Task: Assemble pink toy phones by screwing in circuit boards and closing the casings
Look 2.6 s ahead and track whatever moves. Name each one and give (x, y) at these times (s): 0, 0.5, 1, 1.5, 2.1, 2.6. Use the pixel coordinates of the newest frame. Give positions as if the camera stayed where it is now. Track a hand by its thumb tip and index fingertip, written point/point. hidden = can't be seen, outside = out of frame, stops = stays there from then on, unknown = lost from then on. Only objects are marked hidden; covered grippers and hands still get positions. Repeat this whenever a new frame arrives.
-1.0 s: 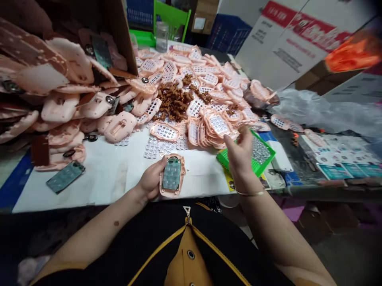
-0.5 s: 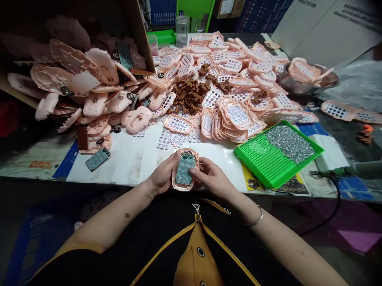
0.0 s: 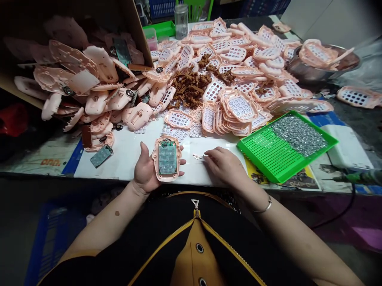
pink toy phone casing with green circuit board: (167, 158) (169, 156) (163, 152) (162, 148) (158, 150) (173, 163)
left hand: (144, 139)/(174, 142) (156, 141)/(176, 141) (151, 141)/(166, 138) (152, 141)/(162, 135) (147, 145)/(159, 137) (162, 157)/(182, 145)
right hand: (206, 157)/(205, 155) (202, 157)/(200, 158) (204, 142)/(207, 141) (192, 100)/(192, 103) (199, 90)/(199, 94) (187, 135)/(188, 132)

